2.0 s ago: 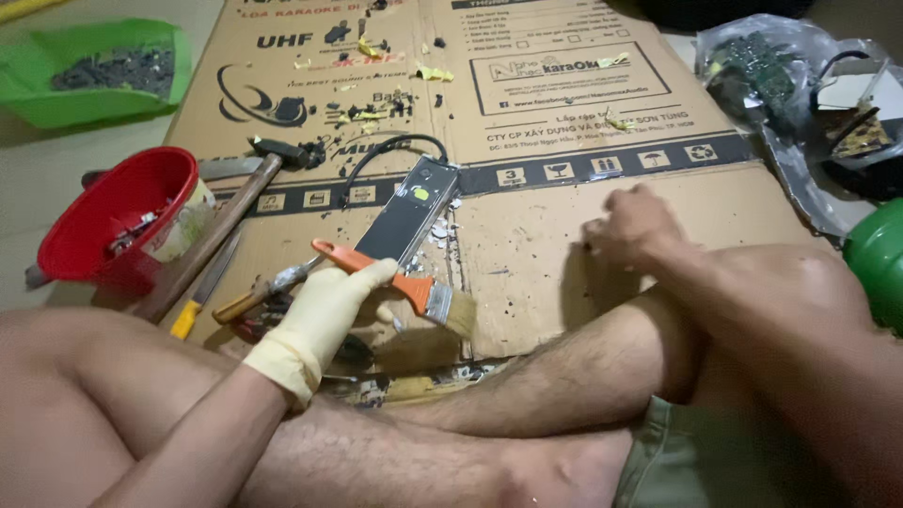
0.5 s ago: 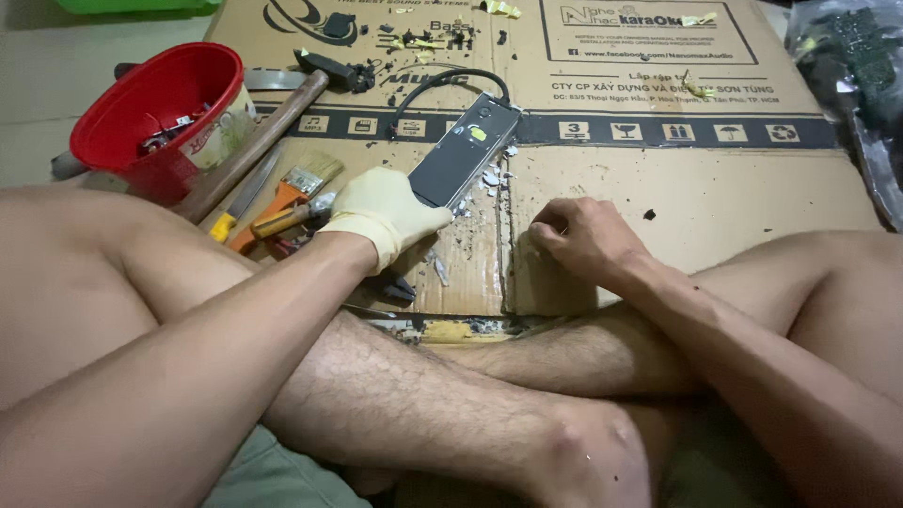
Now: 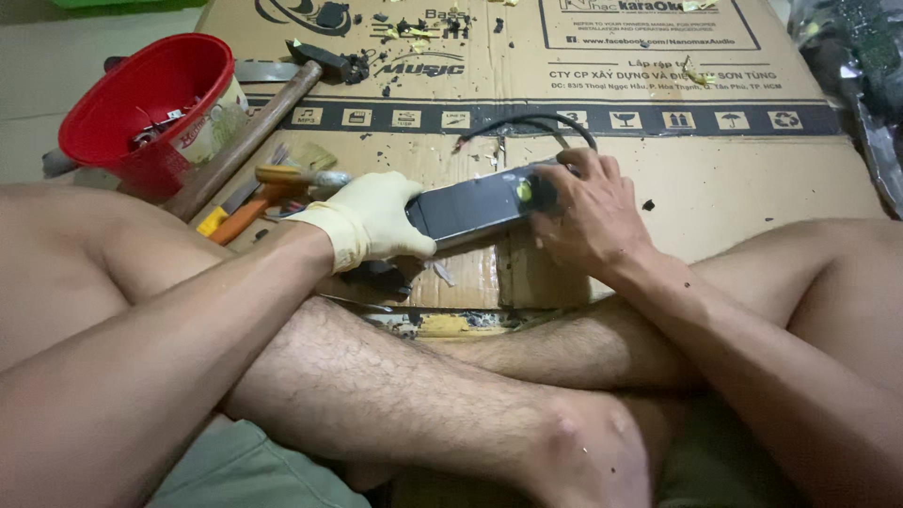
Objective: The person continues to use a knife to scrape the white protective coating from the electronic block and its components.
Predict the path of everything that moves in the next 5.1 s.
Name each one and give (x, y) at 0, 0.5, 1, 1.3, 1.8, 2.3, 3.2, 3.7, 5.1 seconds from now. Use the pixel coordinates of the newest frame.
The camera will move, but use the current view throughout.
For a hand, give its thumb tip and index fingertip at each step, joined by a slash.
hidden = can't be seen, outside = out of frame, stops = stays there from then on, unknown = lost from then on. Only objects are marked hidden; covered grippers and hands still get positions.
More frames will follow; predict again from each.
black and silver electronic block with cables: (480, 205) (481, 211) (480, 214) (484, 210) (492, 210) (492, 209) (492, 195) stops
red and black pliers: (370, 275) (370, 275) (370, 275) (370, 275) (370, 275) (370, 275) (370, 275) (370, 275) (359, 231)
thin black rectangular cover sheet: (468, 206) (470, 210) (466, 213) (471, 211) (480, 220) (480, 219) (480, 194) (472, 183) (472, 183)
orange screwdriver wrapped in white tape: (308, 178) (323, 171) (323, 171) (324, 165) (390, 122) stops
left hand: (441, 258)/(417, 220) (444, 257)/(425, 208) (443, 256)/(426, 209) (432, 249)/(429, 198) (458, 228)/(433, 191) (448, 249)/(423, 170) (446, 191)/(434, 230) (379, 224)/(384, 220) (383, 317)/(353, 282)
right hand: (541, 221)/(537, 173) (533, 227)/(534, 214) (509, 213)/(514, 191) (503, 236)/(532, 162) (529, 236)/(556, 188) (528, 234)/(551, 181) (536, 218)/(551, 170) (541, 209)/(537, 186) (527, 208)/(529, 207)

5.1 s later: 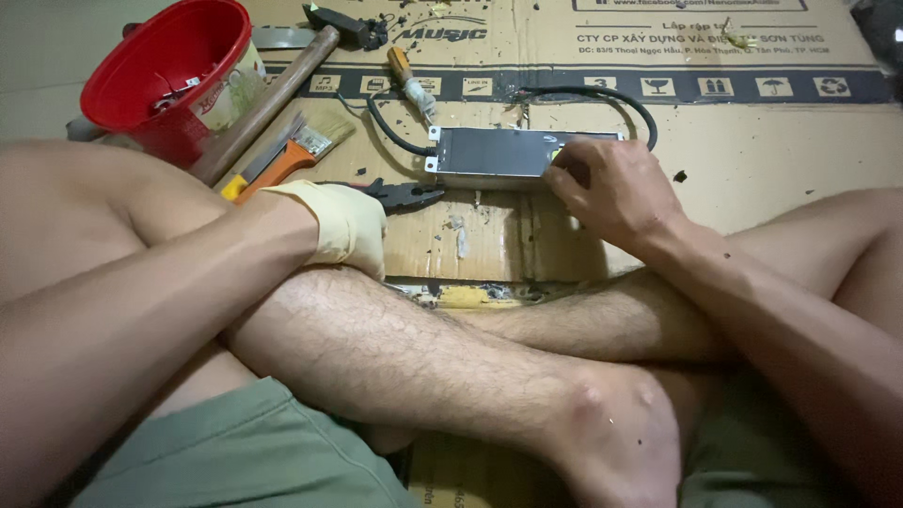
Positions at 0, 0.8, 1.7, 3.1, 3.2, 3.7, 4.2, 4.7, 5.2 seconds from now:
orange-handled paintbrush: (288, 161) (288, 161) (305, 144) (283, 194) stops
black and silver electronic block with cables: (514, 157) (514, 157) (514, 150) (493, 210) (493, 210) (496, 209) (511, 210) (488, 210) (488, 212)
yellow-handled knife: (254, 169) hidden hidden (359, 176) (364, 175) (382, 175) (423, 173) (320, 179) (347, 211)
red and black pliers: (381, 196) (388, 255) stops
thin black rectangular cover sheet: (495, 151) (495, 151) (494, 145) (477, 212) (477, 211) (488, 210) (508, 213) (473, 210) (477, 209)
left hand: (405, 283)/(374, 250) (269, 198)/(287, 169) (283, 173)/(278, 141) (446, 176)/(426, 181) (448, 172)/(429, 179) (457, 170)/(446, 185) (498, 166)/(495, 178) (410, 174)/(393, 183) (427, 213)/(416, 223)
right hand: (554, 174)/(556, 174) (560, 176)/(558, 171) (533, 189)/(560, 125) (513, 235)/(542, 167) (515, 235)/(544, 169) (517, 239)/(544, 171) (521, 240)/(545, 175) (519, 241)/(548, 174) (514, 239)/(534, 170)

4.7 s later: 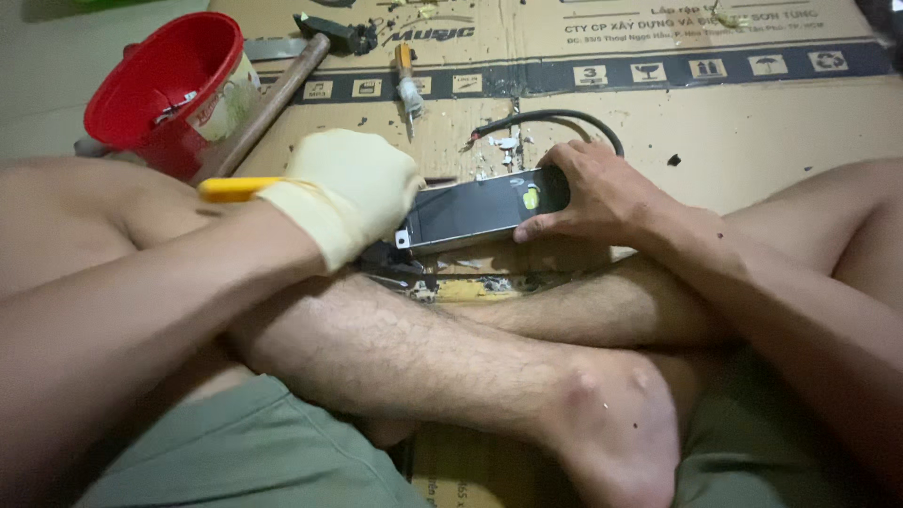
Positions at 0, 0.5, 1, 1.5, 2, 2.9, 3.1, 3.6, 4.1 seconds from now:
black and silver electronic block with cables: (485, 209) (485, 211) (486, 210) (487, 210) (494, 207) (504, 208) (508, 203) (491, 198) (488, 195)
yellow-handled knife: (317, 186) (345, 216) (416, 214) (371, 218) (379, 226) (406, 200) (421, 196) (458, 188) (456, 184)
thin black rectangular cover sheet: (470, 209) (474, 208) (477, 208) (484, 207) (490, 206) (503, 204) (501, 197) (487, 196) (481, 195)
left hand: (406, 177)/(390, 187) (423, 215)/(414, 225) (435, 216)/(421, 224) (445, 219)/(435, 230) (451, 221)/(446, 229) (478, 215)/(464, 223) (488, 242)/(479, 248) (469, 185)/(464, 197) (464, 169)/(461, 180)
right hand: (517, 238)/(544, 170) (512, 236)/(530, 166) (513, 240)/(527, 171) (517, 238)/(527, 173) (522, 240)/(534, 166) (539, 241)/(545, 169) (539, 242)/(545, 167) (532, 228)/(545, 160) (525, 225)/(535, 158)

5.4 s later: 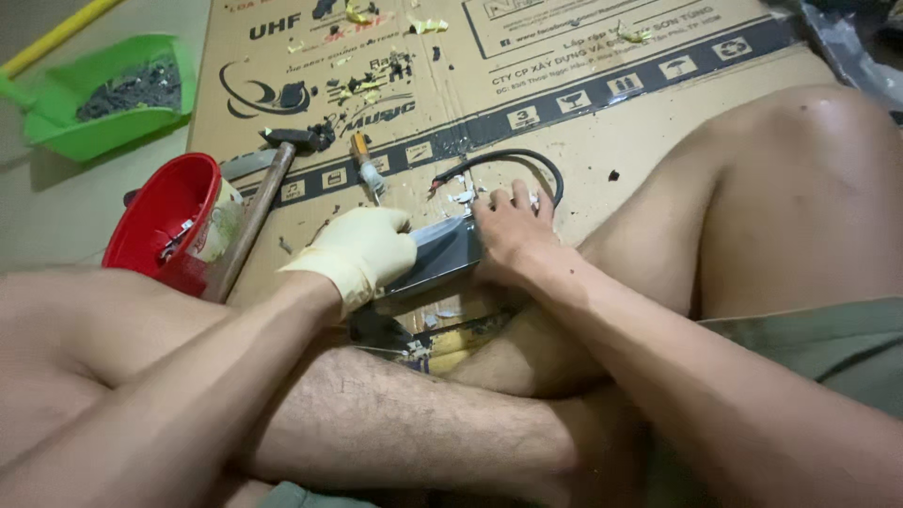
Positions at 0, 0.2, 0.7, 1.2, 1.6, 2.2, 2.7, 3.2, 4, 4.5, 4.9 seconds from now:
yellow-handled knife: (402, 243) (375, 253) (349, 268) (351, 264) (385, 262) (396, 212) (365, 270) (301, 284) (320, 271) (314, 324) (303, 318)
thin black rectangular cover sheet: (439, 255) (435, 253) (433, 253) (444, 254) (457, 250) (453, 258) (449, 253) (431, 260) stops
left hand: (409, 242)/(411, 246) (385, 250)/(393, 248) (380, 259)/(396, 255) (400, 259)/(406, 249) (440, 270)/(442, 267) (431, 236)/(430, 251) (422, 252)/(419, 256) (352, 284)/(359, 277) (372, 284)/(361, 300) (378, 311)/(376, 321) (375, 300)/(372, 304)
right hand: (473, 279)/(476, 216) (471, 272)/(476, 218) (483, 272)/(475, 220) (519, 266)/(496, 210) (513, 271)/(491, 210) (514, 274)/(495, 215) (516, 276)/(501, 206) (478, 279)/(473, 219) stops

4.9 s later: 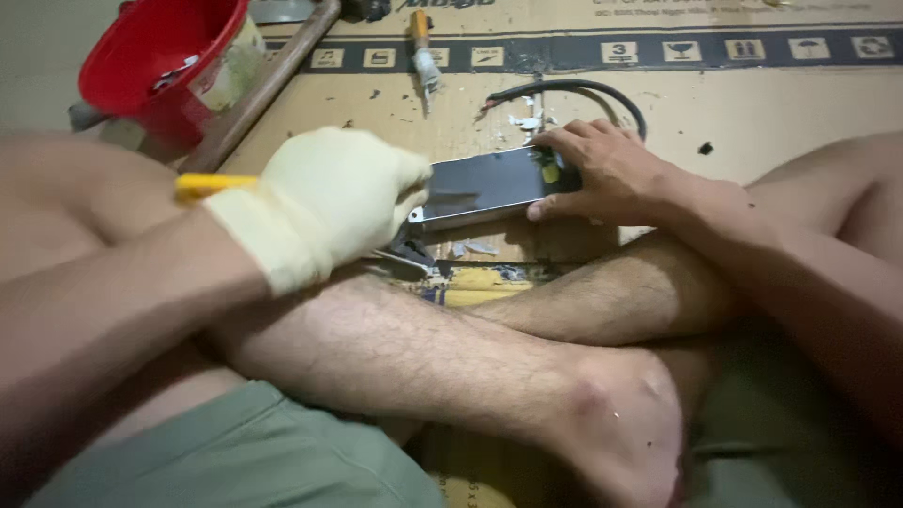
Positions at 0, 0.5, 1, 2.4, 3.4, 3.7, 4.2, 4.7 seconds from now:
yellow-handled knife: (327, 190) (365, 173) (385, 152) (303, 171) (344, 179) (356, 184) (418, 189) (427, 190)
left hand: (416, 195)/(409, 199) (446, 188)/(431, 193) (458, 185)/(441, 190) (371, 156)/(370, 164) (381, 174)/(336, 198) (398, 188)/(389, 207) (432, 189)/(395, 204) (430, 185)/(401, 206)
right hand: (529, 215)/(534, 140) (528, 218)/(531, 143) (528, 221)/(534, 148) (515, 208)/(535, 143) (520, 211)/(534, 144) (523, 213)/(535, 144) (509, 211)/(508, 153) (444, 239)/(448, 137)

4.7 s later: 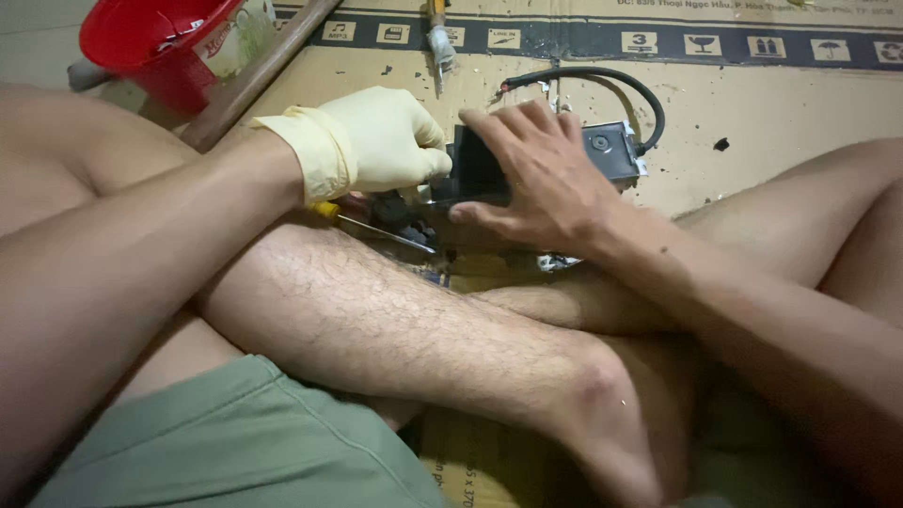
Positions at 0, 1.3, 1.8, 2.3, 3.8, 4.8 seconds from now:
yellow-handled knife: (437, 168) (354, 157) (353, 160) (445, 170) (420, 158) (412, 170)
thin black rectangular cover sheet: (483, 164) (476, 127) (587, 79) (534, 93) hidden hidden
left hand: (441, 164)/(410, 183) (422, 160)/(412, 177) (436, 161)/(407, 189) (454, 149)/(463, 167) outside (401, 163)/(401, 158)
right hand: (452, 221)/(462, 115) (486, 139)/(506, 153) (627, 83)/(628, 81) (573, 105)/(593, 111) (545, 119)/(549, 139) (506, 178)/(519, 175)

